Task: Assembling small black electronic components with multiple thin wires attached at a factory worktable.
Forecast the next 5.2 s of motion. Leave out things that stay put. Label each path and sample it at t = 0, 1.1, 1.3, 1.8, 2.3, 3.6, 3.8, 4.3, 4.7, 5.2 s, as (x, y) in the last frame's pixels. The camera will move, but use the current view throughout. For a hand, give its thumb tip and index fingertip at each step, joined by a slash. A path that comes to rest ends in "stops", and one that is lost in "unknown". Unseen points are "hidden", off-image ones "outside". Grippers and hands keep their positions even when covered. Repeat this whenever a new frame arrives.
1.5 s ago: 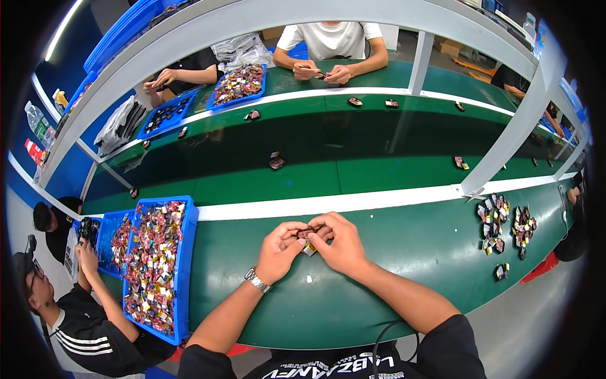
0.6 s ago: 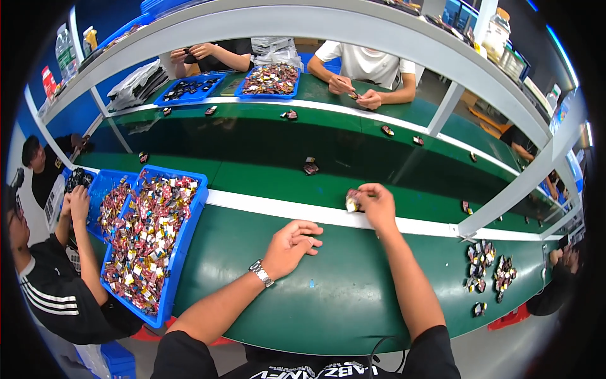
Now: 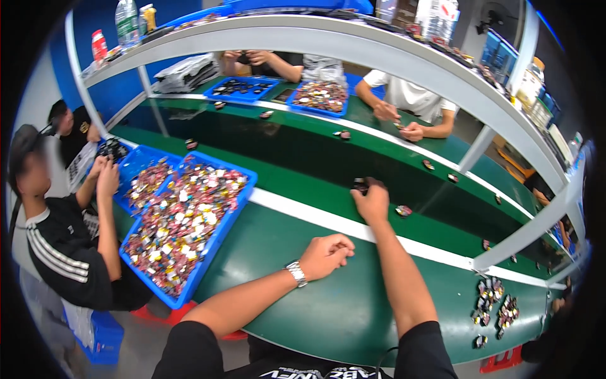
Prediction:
black wired electronic component: (361, 186) (362, 255) (365, 257) (363, 255) hidden (362, 259) stops
left hand: (346, 250)/(350, 249) (342, 251)/(347, 247) (340, 255)/(345, 252) stops
right hand: (356, 192)/(365, 182) (357, 259)/(359, 246) (363, 255)/(363, 246) (350, 270)/(353, 260) (348, 271)/(347, 265) (345, 268)/(346, 260) stops

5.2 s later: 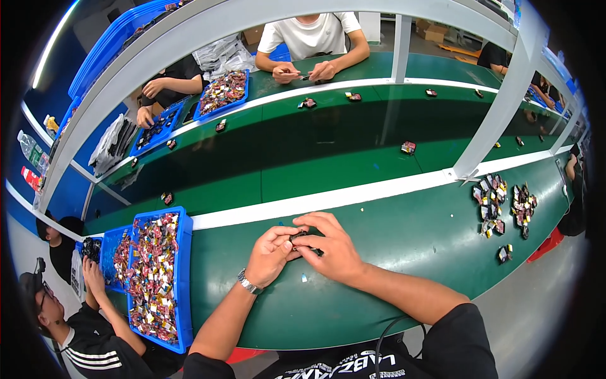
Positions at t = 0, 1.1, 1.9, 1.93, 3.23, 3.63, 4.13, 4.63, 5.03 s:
black wired electronic component: (299, 240) (298, 237) (301, 240) (301, 240) (351, 156) stops
black wired electronic component: (167, 198) (167, 198) (167, 198) (167, 198) (167, 198) (147, 222) (175, 224) (272, 231) (284, 237)
left hand: (289, 242)/(294, 231) (291, 238)/(297, 226) (296, 238)/(302, 228) (296, 238)/(302, 228) (324, 261)/(327, 260) (336, 262)/(339, 263) (330, 265)/(332, 265) (284, 232)/(297, 231) (290, 240)/(300, 232)
right hand: (302, 249)/(295, 242) (305, 244)/(300, 236) (307, 240)/(303, 235) (306, 240)/(302, 234) (280, 164)/(280, 152) (204, 197)/(212, 176) (271, 187)/(272, 167) (311, 249)/(302, 221) (309, 253)/(293, 233)

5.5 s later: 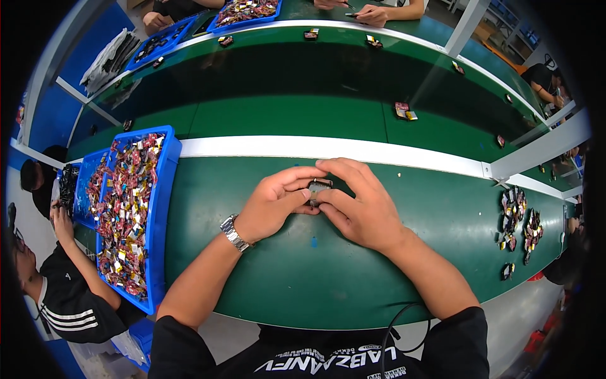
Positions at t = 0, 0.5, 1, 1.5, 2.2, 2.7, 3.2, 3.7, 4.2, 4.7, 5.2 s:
black wired electronic component: (319, 190) (320, 191) (323, 191) (323, 187) (319, 188) (317, 186) (314, 186) (312, 184) (311, 184) (309, 187) (306, 191)
left hand: (308, 192)/(320, 176) (308, 204)/(319, 176) (307, 199)/(318, 180) (298, 192)/(311, 178) (298, 192)/(306, 176) (295, 188)/(305, 173) (291, 187)/(300, 174) (292, 187)/(300, 176) (295, 184)/(302, 171) (300, 186)/(309, 172) (307, 189)/(311, 175)
right hand: (328, 205)/(323, 195) (326, 205)/(325, 197) (320, 211)/(316, 203) (315, 202)/(315, 192) (310, 201)/(305, 190) (310, 203)/(304, 188) (308, 204)/(298, 189) (310, 202)/(299, 189) (318, 194)/(315, 182) stops

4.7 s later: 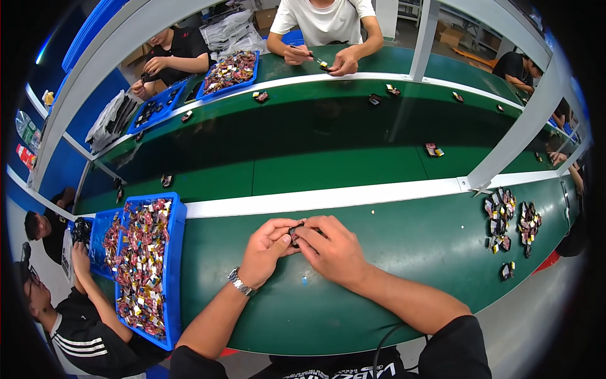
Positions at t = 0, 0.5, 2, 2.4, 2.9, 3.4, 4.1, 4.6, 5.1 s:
black wired electronic component: (295, 235) (293, 239) hidden (396, 153) stops
black wired electronic component: (167, 180) (167, 180) (167, 180) (167, 180) (211, 180) (308, 252) (292, 243) (283, 245) (282, 247)
left hand: (288, 235)/(295, 222) (294, 237)/(297, 225) (295, 228)/(298, 223) (264, 208)/(264, 208) (258, 200)/(259, 198) (300, 222)/(312, 235) (293, 230)/(296, 219) (298, 237)/(304, 220) (301, 245)/(307, 223)
right hand: (303, 240)/(300, 232) (302, 240)/(300, 231) (344, 141)/(344, 132) (213, 181)/(212, 155) (251, 171)/(248, 147) (324, 252)/(306, 205) (314, 223)/(308, 213) (314, 240)/(303, 234) (309, 240)/(307, 236)

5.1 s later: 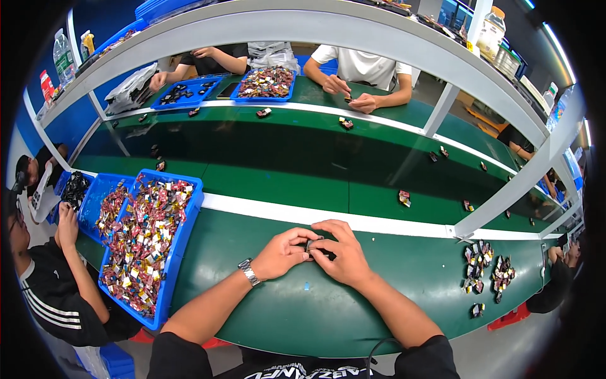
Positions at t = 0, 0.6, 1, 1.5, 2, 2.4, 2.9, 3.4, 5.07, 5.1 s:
black wired electronic component: (311, 248) (313, 245) (312, 245) (311, 244) (311, 245) (309, 243) (310, 242) (309, 240) (356, 190) (358, 190)
left hand: (307, 255)/(316, 238) (303, 249)/(313, 233) (298, 246)/(307, 234) (298, 247)/(305, 235) (298, 247)/(304, 235) (297, 246)/(301, 236) (296, 245)/(302, 234) (303, 243)/(308, 231) (317, 248)/(320, 246) (318, 250)/(322, 249)
right hand: (315, 252)/(315, 248) (315, 250)/(314, 245) (310, 252)/(310, 244) (309, 253)/(305, 244) (309, 254)/(306, 245) (307, 255)/(304, 244) (309, 253)/(304, 243) (315, 249)/(313, 242) (360, 185)/(360, 182) (361, 185)/(361, 181)

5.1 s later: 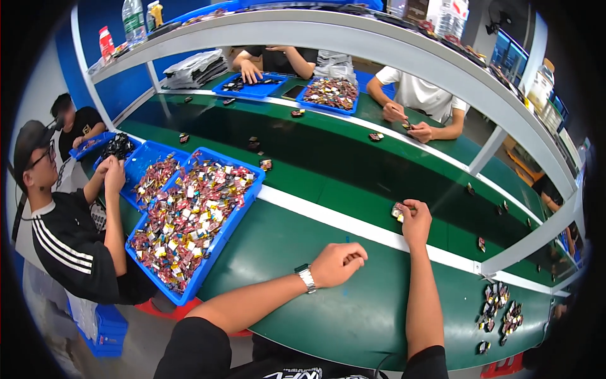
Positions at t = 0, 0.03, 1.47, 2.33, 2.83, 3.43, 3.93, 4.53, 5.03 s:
black wired electronic component: (400, 212) (401, 213) (430, 226) stops
black wired electronic component: (266, 165) (266, 165) (312, 195) (370, 256) (370, 250) (372, 252) (370, 254) stops
left hand: (359, 259)/(362, 258) (360, 261)/(363, 260) (345, 226)/(337, 235) (344, 254)/(351, 244) (343, 257)/(351, 243) (345, 263)/(354, 247) (341, 258)/(349, 249) (341, 251)/(347, 245) (341, 254)/(344, 250)
right hand: (405, 208)/(406, 205) (406, 208)/(407, 205) (334, 207)/(340, 182) (357, 263)/(359, 254) (357, 264)/(357, 255) (355, 263)/(356, 258) (350, 267)/(352, 259) (349, 264)/(350, 257) (353, 261)/(351, 256)

